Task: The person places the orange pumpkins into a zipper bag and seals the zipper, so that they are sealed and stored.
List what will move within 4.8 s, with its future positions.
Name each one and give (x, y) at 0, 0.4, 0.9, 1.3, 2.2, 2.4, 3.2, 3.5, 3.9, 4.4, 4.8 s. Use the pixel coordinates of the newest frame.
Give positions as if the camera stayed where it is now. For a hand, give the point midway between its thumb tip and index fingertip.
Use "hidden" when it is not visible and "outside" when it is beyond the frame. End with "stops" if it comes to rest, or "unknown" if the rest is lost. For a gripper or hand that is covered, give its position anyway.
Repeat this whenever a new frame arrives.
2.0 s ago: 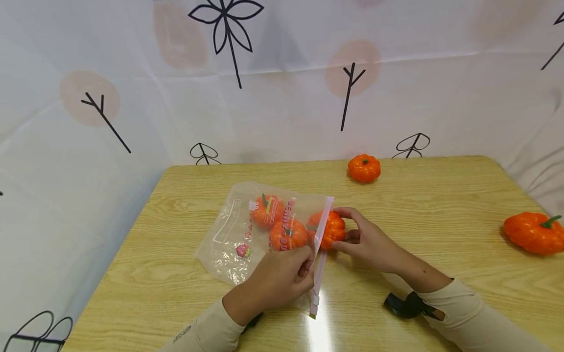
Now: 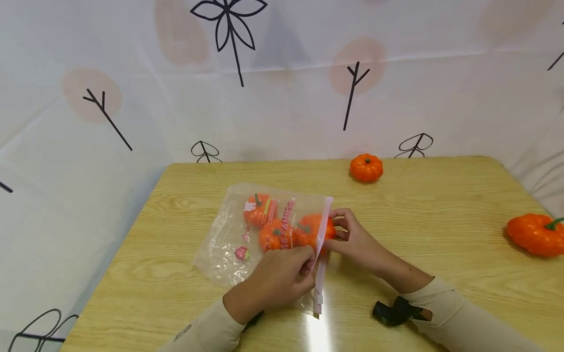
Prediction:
small orange pumpkin: (260, 210) (259, 210) (258, 210) (255, 208) (254, 206) (253, 207) (249, 202) stops
small orange pumpkin: (278, 237) (276, 238) (275, 237) (273, 236) (268, 235) (266, 236) (257, 239) (255, 232) stops
small orange pumpkin: (316, 233) (314, 235) (314, 235) (311, 231) (305, 232) (302, 232) (294, 232) (293, 232) (293, 225) stops
right hand: (333, 230) (333, 229) (331, 231) (333, 235) (331, 239) (329, 238) (325, 238) (325, 237) (337, 225) (360, 192) (365, 177)

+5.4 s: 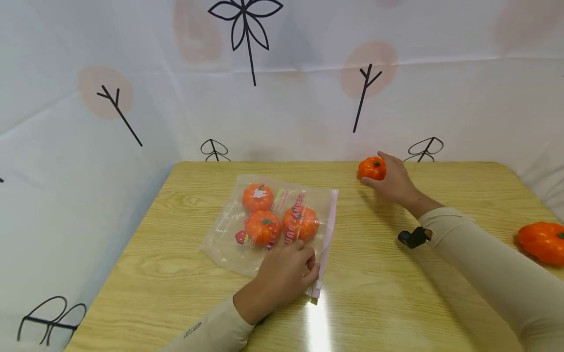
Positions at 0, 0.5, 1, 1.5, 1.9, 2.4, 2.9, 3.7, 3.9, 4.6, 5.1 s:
small orange pumpkin: (373, 169) (373, 167) (372, 178) (365, 197) (361, 209) (351, 228) (340, 228) (337, 233) (335, 234) (331, 235) (328, 239)
right hand: (380, 165) (384, 166) (380, 175) (373, 193) (370, 207) (358, 227) (347, 227) (343, 233) (342, 234) (338, 238) (336, 241)

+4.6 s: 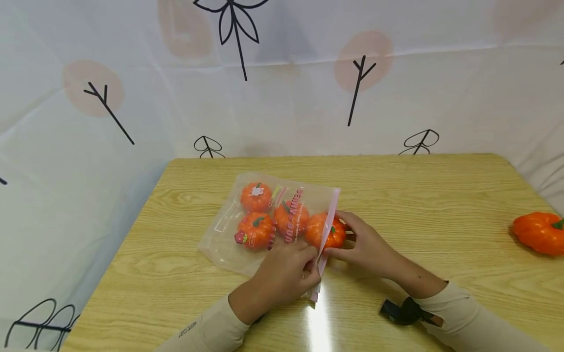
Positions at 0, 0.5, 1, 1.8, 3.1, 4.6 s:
small orange pumpkin: (325, 232) (322, 236) (320, 240) (326, 232) (317, 234) (298, 238)
right hand: (333, 234) (331, 237) (327, 241) (333, 234) (338, 235) (329, 246)

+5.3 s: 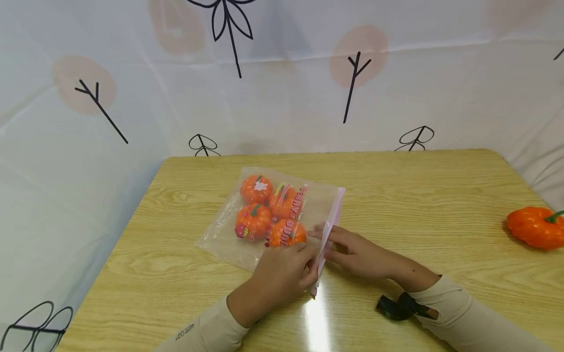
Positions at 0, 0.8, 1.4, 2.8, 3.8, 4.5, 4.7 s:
small orange pumpkin with long green stem: (537, 227) (537, 227) (537, 227) (536, 225) (478, 220) (422, 222) (408, 223)
right hand: (324, 242) (383, 214) (436, 210) (530, 208) (479, 212) (419, 217) (407, 221)

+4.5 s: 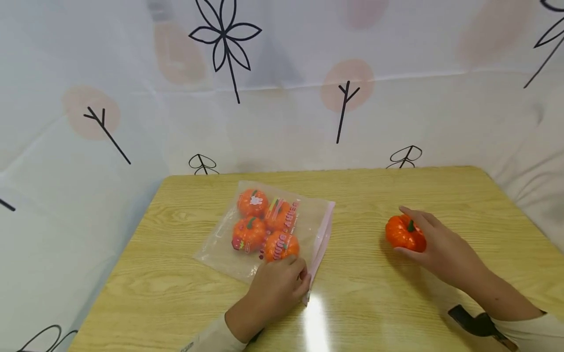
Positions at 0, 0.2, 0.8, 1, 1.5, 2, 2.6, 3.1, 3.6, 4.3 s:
small orange pumpkin with long green stem: (406, 235) (393, 236) (373, 239) (365, 239) (347, 244) (336, 247) (328, 249) (323, 249) stops
right hand: (406, 230) (395, 234) (375, 237) (369, 237) (351, 244) (338, 248) (332, 249) (328, 252) (329, 249) (337, 242)

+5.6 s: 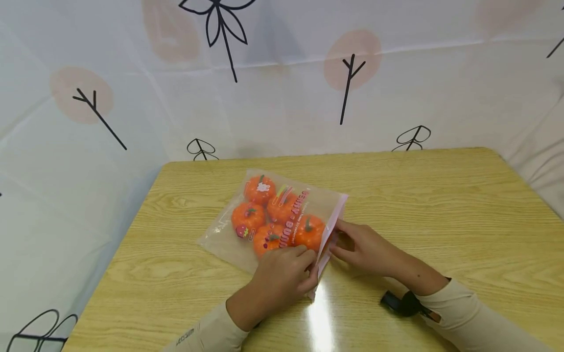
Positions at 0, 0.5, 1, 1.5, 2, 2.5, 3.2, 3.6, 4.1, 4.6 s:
small orange pumpkin: (248, 219) (244, 218) (239, 217) (238, 216) stops
small orange pumpkin: (271, 242) (264, 243) (257, 243) (255, 244) (252, 243) (255, 240) stops
small orange pumpkin with long green stem: (309, 234) (303, 238) (297, 239) (294, 239) (290, 237) (293, 230) stops
right hand: (334, 236) (332, 244) (329, 251) (329, 253) (327, 254) (339, 241) (338, 263) (337, 266) (335, 270) (332, 267)

